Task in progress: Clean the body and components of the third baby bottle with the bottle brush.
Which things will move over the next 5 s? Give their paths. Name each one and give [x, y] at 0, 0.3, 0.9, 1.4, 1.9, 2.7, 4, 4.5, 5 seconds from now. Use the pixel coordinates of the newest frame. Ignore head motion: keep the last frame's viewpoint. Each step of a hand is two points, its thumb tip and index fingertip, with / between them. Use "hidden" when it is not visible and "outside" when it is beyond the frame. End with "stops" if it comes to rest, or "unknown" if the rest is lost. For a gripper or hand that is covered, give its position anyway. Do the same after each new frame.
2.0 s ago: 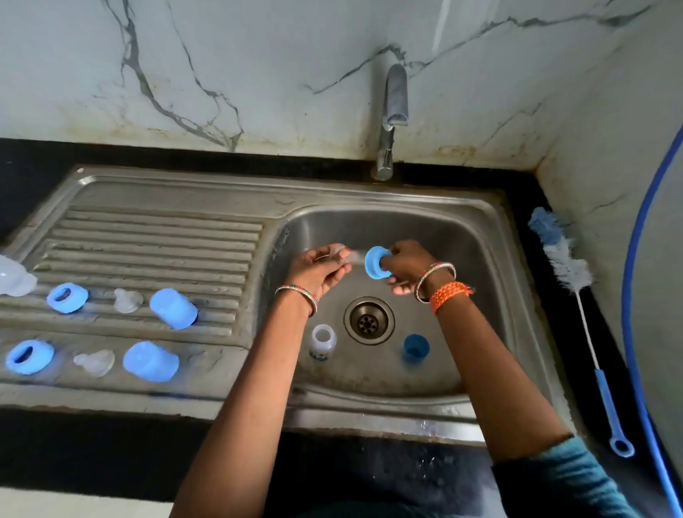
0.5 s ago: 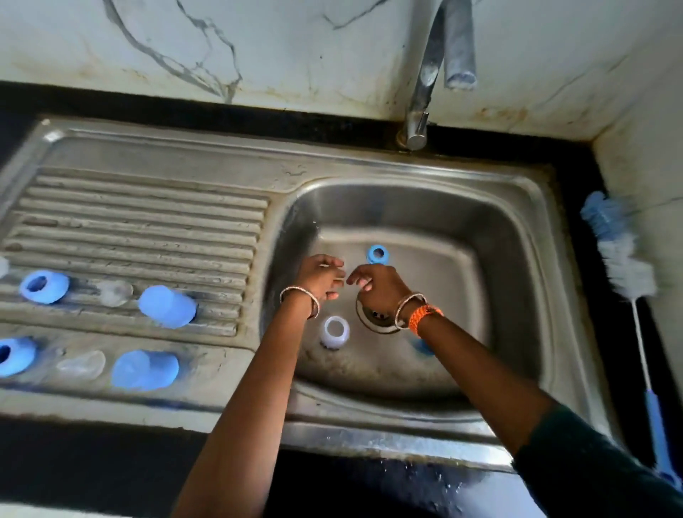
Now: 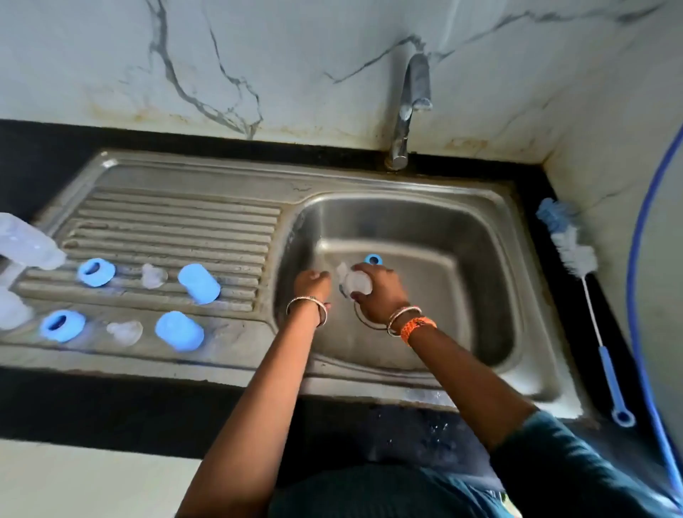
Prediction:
small clear baby bottle body: [356, 283] [436, 261] [441, 253] [293, 191] [278, 199] [293, 204] [266, 206] [266, 197] [257, 208]
blue and white bottle brush: [589, 299] [589, 299] [541, 271] [444, 227] [434, 218] [383, 254] [380, 229] [382, 227] [367, 250]
left hand: [330, 273]/[329, 274] [431, 241]/[433, 257] [443, 232]/[443, 254] [277, 176]/[296, 187] [273, 180]/[282, 197] [284, 192]/[302, 203] [262, 186]/[274, 196] [259, 185]/[274, 187] [251, 182]/[265, 196]
right hand: [350, 294]/[353, 270] [470, 276]/[481, 244] [549, 286]/[545, 286] [464, 236]/[461, 228] [451, 225]/[443, 218] [418, 269]/[401, 279] [451, 255]/[450, 249] [446, 248]/[443, 244] [436, 273]/[429, 256]

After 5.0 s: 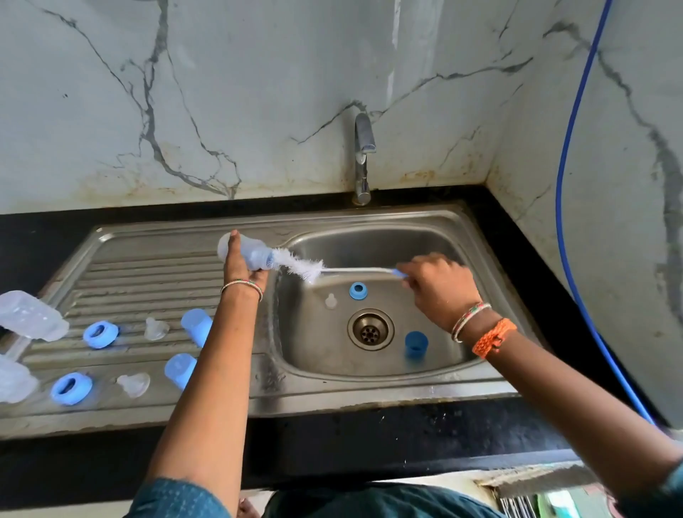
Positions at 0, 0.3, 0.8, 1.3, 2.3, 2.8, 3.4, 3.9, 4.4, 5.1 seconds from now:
small clear baby bottle body: [246, 251] [249, 245] [258, 242] [247, 255] [276, 263] [267, 260] [263, 261] [251, 249] [248, 264] [251, 247]
blue and white bottle brush: [347, 270] [339, 296] [351, 291] [352, 289] [365, 297] [358, 301] [360, 293] [353, 282] [349, 286] [347, 305]
left hand: [240, 229]/[252, 241] [232, 232]/[257, 234] [236, 233]/[261, 231] [226, 236]/[242, 240] [257, 244]/[270, 246] [250, 243]/[259, 247] [243, 241]/[260, 245] [227, 235]/[249, 236] [231, 249]/[227, 267] [227, 226]/[233, 240]
right hand: [407, 278]/[399, 266] [389, 322]/[394, 335] [399, 308]/[397, 329] [402, 302]/[404, 317] [412, 297]/[415, 316] [403, 318]/[403, 332] [410, 304]/[411, 323] [401, 298]/[405, 322] [413, 320]/[407, 305] [392, 320]/[400, 349]

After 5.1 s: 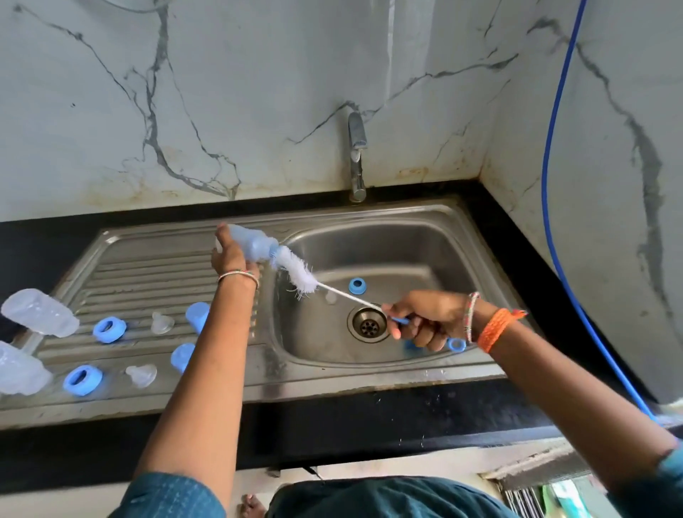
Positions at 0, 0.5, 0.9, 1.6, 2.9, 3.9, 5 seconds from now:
small clear baby bottle body: [251, 244] [258, 258] [251, 259] [248, 243] [257, 248] [258, 256] [264, 249]
blue and white bottle brush: [341, 294] [353, 283] [344, 273] [347, 284] [351, 292] [356, 279] [359, 278]
left hand: [227, 224]/[233, 238] [231, 241]/[243, 252] [219, 242]/[236, 256] [234, 226]/[248, 233] [240, 230]/[254, 235] [237, 236]/[253, 244] [257, 234]/[272, 240]
right hand: [385, 307]/[393, 333] [407, 294]/[410, 312] [391, 286]/[394, 286] [397, 299]/[396, 316] [401, 303]/[391, 320] [399, 289]/[400, 306] [399, 283]/[398, 304]

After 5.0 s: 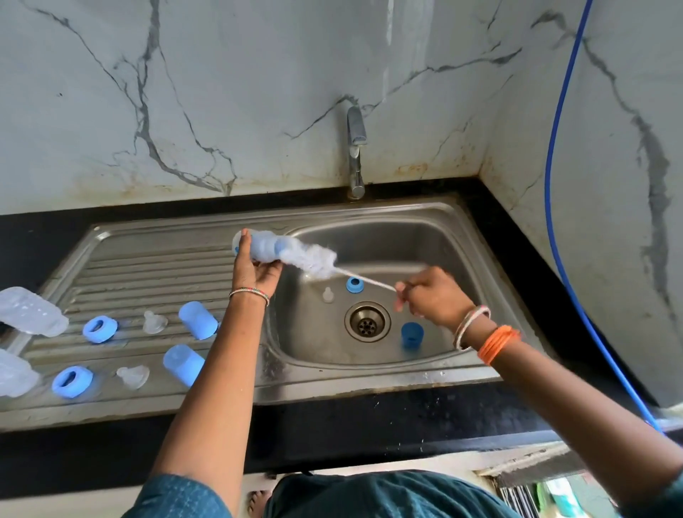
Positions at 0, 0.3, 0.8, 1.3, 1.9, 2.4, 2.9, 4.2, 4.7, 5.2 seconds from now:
small clear baby bottle body: [259, 246] [262, 257] [260, 250] [261, 248] [311, 245] [357, 266] [391, 282] stops
blue bottle screw ring: [354, 284] [354, 284] [354, 284] [354, 284] [354, 284] [354, 284] [354, 284] [354, 284] [360, 282] [359, 257]
blue and white bottle brush: [357, 277] [359, 267] [357, 279] [370, 286] [466, 245] [444, 204] [422, 196] [418, 213] [417, 214] [425, 220]
left hand: [252, 231]/[268, 237] [259, 232]/[270, 246] [258, 238]/[263, 243] [253, 230]/[269, 239] [319, 228]/[319, 238] [320, 337]/[324, 327] [366, 283]/[359, 263] [393, 300]/[403, 272] [359, 280]/[357, 264] [356, 251]/[359, 252]
right hand: [398, 282]/[397, 304] [404, 285]/[401, 260] [408, 284]/[411, 291] [418, 306]/[417, 329] [501, 283]/[489, 298] [455, 245]/[441, 252] [439, 230]/[431, 238] [435, 245]/[430, 250] [436, 248]/[430, 252] [449, 251]/[438, 258]

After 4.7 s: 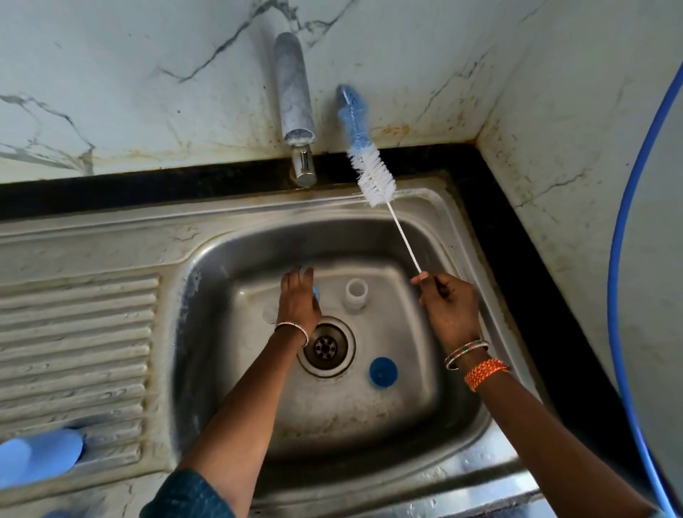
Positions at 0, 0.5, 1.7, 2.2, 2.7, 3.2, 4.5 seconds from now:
blue bottle screw ring: [315, 293] [312, 277] [203, 316] [198, 311] [194, 307] [179, 298] [159, 305]
blue and white bottle brush: [396, 220] [409, 239] [395, 385] [383, 381] [368, 376] [352, 382] [334, 392]
left hand: [313, 294]/[311, 270] [307, 270]/[311, 273] [192, 300]/[208, 312] [182, 305]/[201, 315] [173, 302]/[194, 308] [153, 296]/[180, 302] [136, 295]/[171, 295]
right hand: [422, 275]/[412, 281] [441, 290]/[425, 298] [516, 414]/[489, 395] [492, 416]/[479, 398] [479, 410]/[472, 407] [441, 413]/[445, 420] [422, 425]/[444, 411]

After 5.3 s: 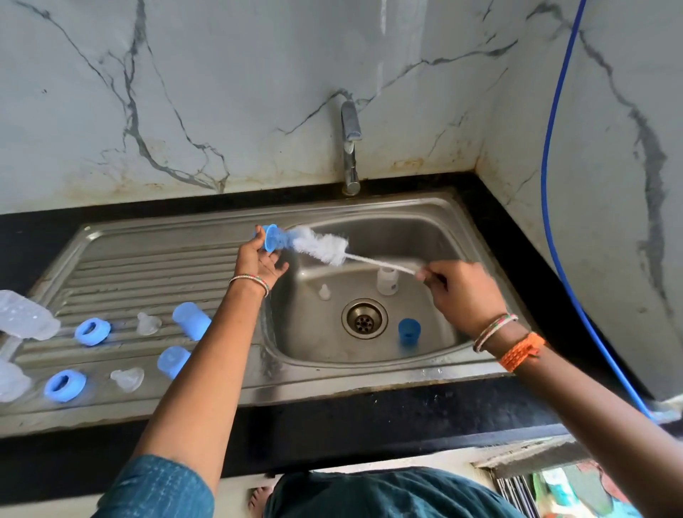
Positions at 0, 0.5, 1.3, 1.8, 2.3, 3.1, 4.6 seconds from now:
blue bottle screw ring: [271, 238] [270, 236] [276, 241] [287, 241] [274, 250] [271, 254] [271, 245]
blue and white bottle brush: [369, 261] [356, 288] [378, 246] [387, 248] [371, 262] [361, 292] [374, 267]
left hand: [264, 227]/[277, 229] [261, 226]/[272, 223] [269, 227]/[280, 238] [280, 226]/[290, 237] [274, 233]/[283, 242] [268, 240]/[286, 239] [267, 231]/[280, 231]
right hand: [422, 273]/[428, 286] [408, 299]/[398, 315] [447, 262]/[425, 248] [448, 273]/[431, 260] [433, 286]/[415, 259] [417, 299]/[420, 316] [425, 282]/[435, 281]

